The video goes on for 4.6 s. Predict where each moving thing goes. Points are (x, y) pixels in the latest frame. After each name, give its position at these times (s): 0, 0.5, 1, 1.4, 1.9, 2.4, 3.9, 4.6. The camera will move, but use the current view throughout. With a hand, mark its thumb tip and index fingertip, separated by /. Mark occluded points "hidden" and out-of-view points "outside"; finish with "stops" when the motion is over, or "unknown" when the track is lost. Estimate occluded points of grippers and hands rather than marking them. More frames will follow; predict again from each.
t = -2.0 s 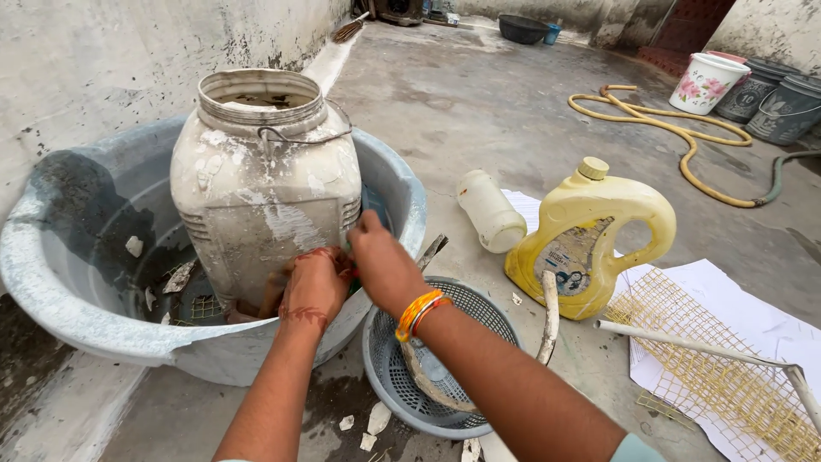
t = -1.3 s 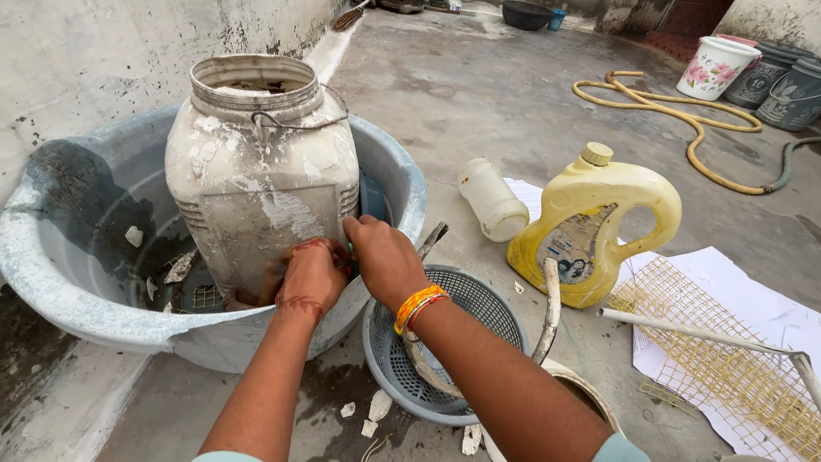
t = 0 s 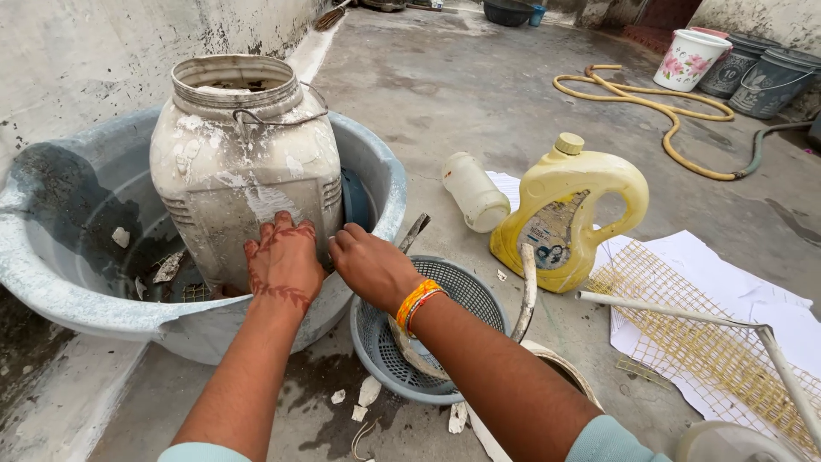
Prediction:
broken white plastic container top with round neck: (541, 395) (541, 395) (541, 395) (541, 395) (541, 395) (555, 411) (604, 336) (630, 269)
left hand: (308, 259)/(307, 237) (356, 267)/(369, 236) (426, 309)/(428, 294) (449, 330)/(457, 309) (526, 361)/(532, 328) (528, 383)/(543, 359) (602, 343)/(541, 319) (623, 283)/(555, 257)
right hand: (347, 263)/(341, 249) (429, 275)/(401, 247) (504, 298)/(477, 276) (549, 311)/(536, 291) (581, 331)/(577, 323) (583, 374)/(587, 357) (659, 315)/(664, 303) (736, 224)/(711, 233)

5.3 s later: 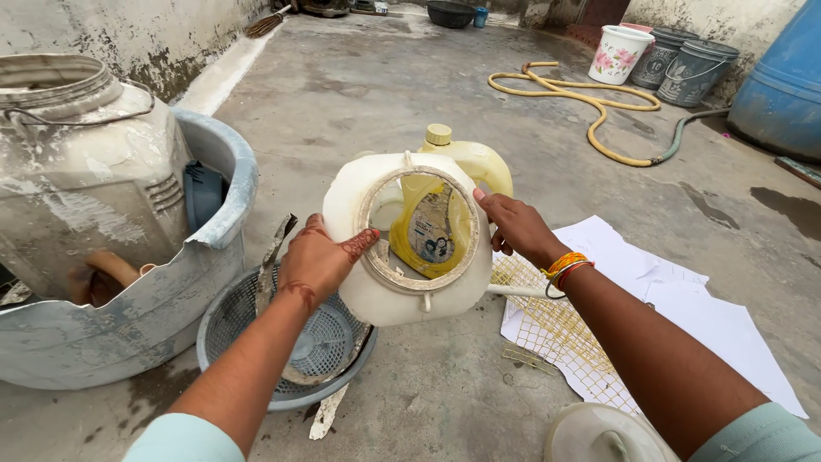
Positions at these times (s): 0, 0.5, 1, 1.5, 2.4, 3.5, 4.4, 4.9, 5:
broken white plastic container top with round neck: (413, 235) (259, 207) (3, 183) outside outside outside hidden hidden hidden
left hand: (379, 234)/(338, 227) (206, 192)/(162, 183) outside outside outside (53, 265)/(55, 237) (401, 311)/(409, 288) (494, 333)/(482, 313) (509, 337)/(497, 320)
right hand: (478, 192)/(476, 219) (349, 185)/(348, 187) (176, 186)/(190, 166) outside outside (77, 295)/(85, 258) (424, 306)/(426, 286) (521, 315)/(513, 302) (537, 317)/(530, 301)

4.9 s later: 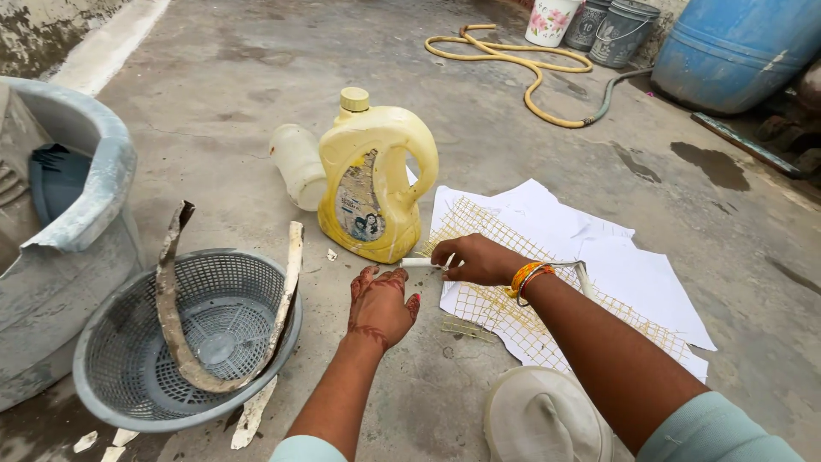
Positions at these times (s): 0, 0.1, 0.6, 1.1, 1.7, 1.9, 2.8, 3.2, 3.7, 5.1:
bent white plastic pipe: (577, 266) (577, 266) (577, 266) (572, 266) (556, 268) (509, 279) (555, 272) (550, 222) (490, 132) (116, 1)
yellow plastic mesh sheet: (545, 293) (545, 293) (545, 293) (545, 293) (507, 308) (509, 307) (516, 300) stops
left hand: (416, 300)/(403, 279) (433, 303)/(421, 285) (472, 304)/(458, 281) (469, 318)/(446, 284) (422, 310)/(422, 280) (414, 305)/(417, 274) (427, 295)/(429, 272) (424, 293)/(425, 272) (392, 264)/(386, 249) (89, 242)/(99, 229)
right hand: (444, 277)/(437, 264) (463, 277)/(456, 261) (485, 314)/(495, 258) (489, 293)/(490, 275) (474, 281)/(475, 280) (519, 271)/(517, 263) (574, 309)/(588, 307) (574, 260)/(579, 262) (519, 176)/(520, 162) outside

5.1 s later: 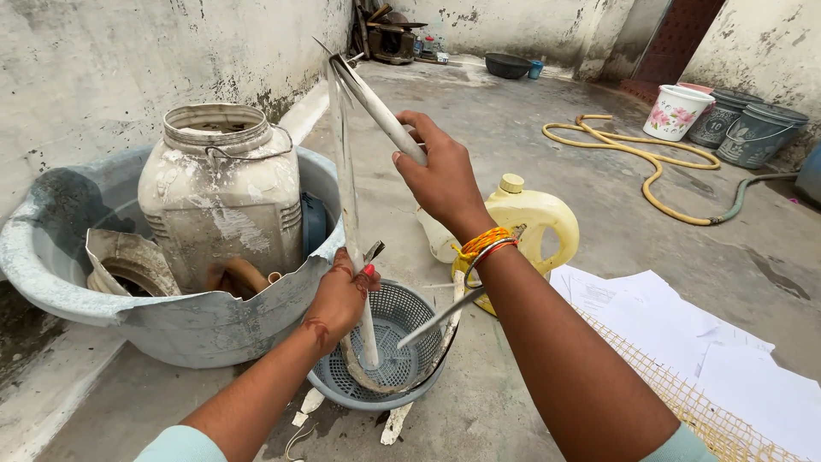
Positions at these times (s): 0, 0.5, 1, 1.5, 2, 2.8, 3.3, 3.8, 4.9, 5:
bent white plastic pipe: (375, 109) (361, 140) (374, 154) (352, 192) (339, 233) (391, 190) (384, 196) (390, 204) (397, 204) (403, 214)
small white pipe fragment: hidden hidden hidden hidden (419, 247) (396, 206) (391, 248) hidden hidden hidden
left hand: (369, 268)/(365, 260) (302, 266)/(282, 248) (340, 272)/(315, 257) (424, 280)/(424, 262) (409, 247)/(415, 262) (384, 218)/(393, 226) (379, 264)/(385, 253) (240, 226)/(241, 208) (445, 291)/(455, 275) (448, 287)/(456, 279)
right hand: (395, 156)/(399, 118) (445, 235)/(447, 230) (477, 230)/(472, 223) (469, 258)/(450, 235) (442, 242)/(434, 224) (480, 222)/(478, 211) (462, 243)/(460, 230) (469, 249)/(469, 237) (454, 247)/(440, 249) (458, 254)/(446, 263)

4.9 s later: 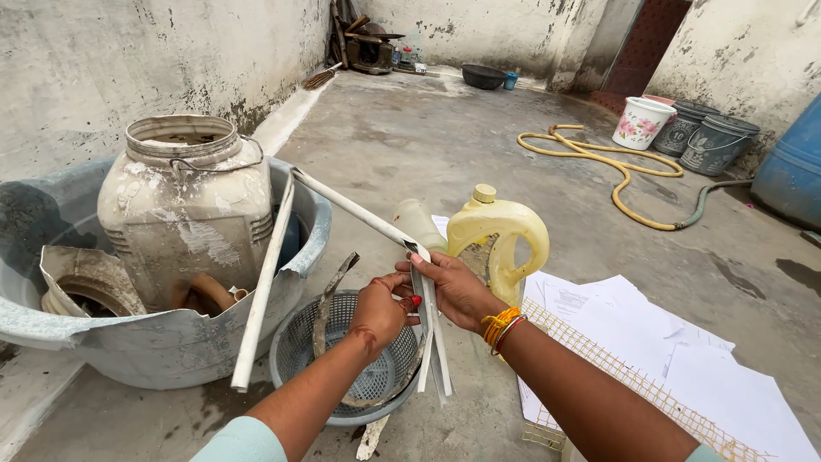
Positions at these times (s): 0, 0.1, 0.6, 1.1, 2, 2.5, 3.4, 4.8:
bent white plastic pipe: (359, 212) (366, 221) (353, 189) (359, 242) (377, 251) (384, 262) (376, 266) (369, 278)
left hand: (410, 298)/(420, 283) (412, 295)/(421, 286) (362, 249)/(376, 192) (363, 254)/(368, 239) (375, 262)/(370, 251) (378, 281)/(383, 262) (383, 288)/(369, 253) (390, 305)/(372, 271)
right hand: (416, 255)/(403, 257) (421, 261)/(410, 270) (430, 270)/(428, 242) (455, 262)/(456, 240) (449, 228)/(459, 229) (425, 232)/(420, 211) (389, 233)/(398, 223) (382, 231)/(384, 226)

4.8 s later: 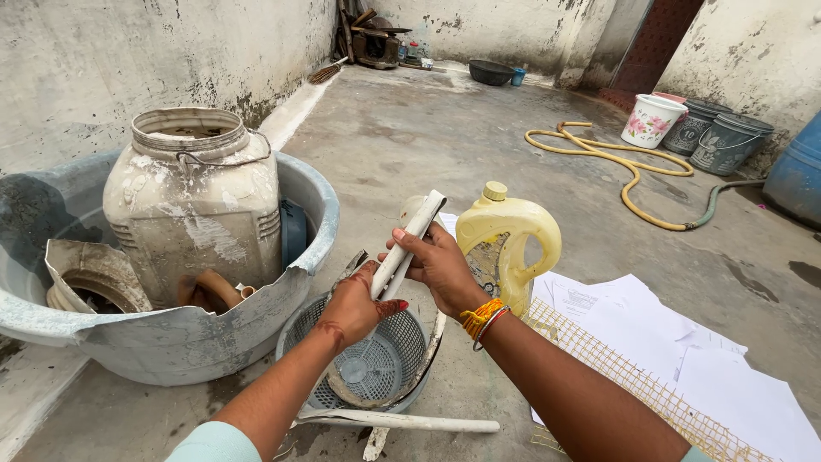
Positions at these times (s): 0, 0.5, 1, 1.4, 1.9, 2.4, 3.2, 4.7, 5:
bent white plastic pipe: (385, 278) (378, 283) (383, 287) (382, 279) (358, 262) (382, 255) (294, 304) (300, 269) (377, 226)
left hand: (406, 307)/(387, 271) (417, 306)/(398, 290) (414, 291)/(405, 294) (410, 280)/(407, 278) (352, 287)/(356, 262) (356, 292)/(372, 247) (354, 301)/(378, 278) (387, 227)/(378, 226) (381, 233)/(380, 233)
right hand: (400, 231)/(400, 226) (398, 224)/(397, 221) (406, 220)/(404, 219) (407, 217)/(396, 218) (426, 236)/(422, 235) (438, 260)/(423, 235) (430, 288)/(440, 284) (413, 236)/(416, 245) (413, 242)/(435, 217)

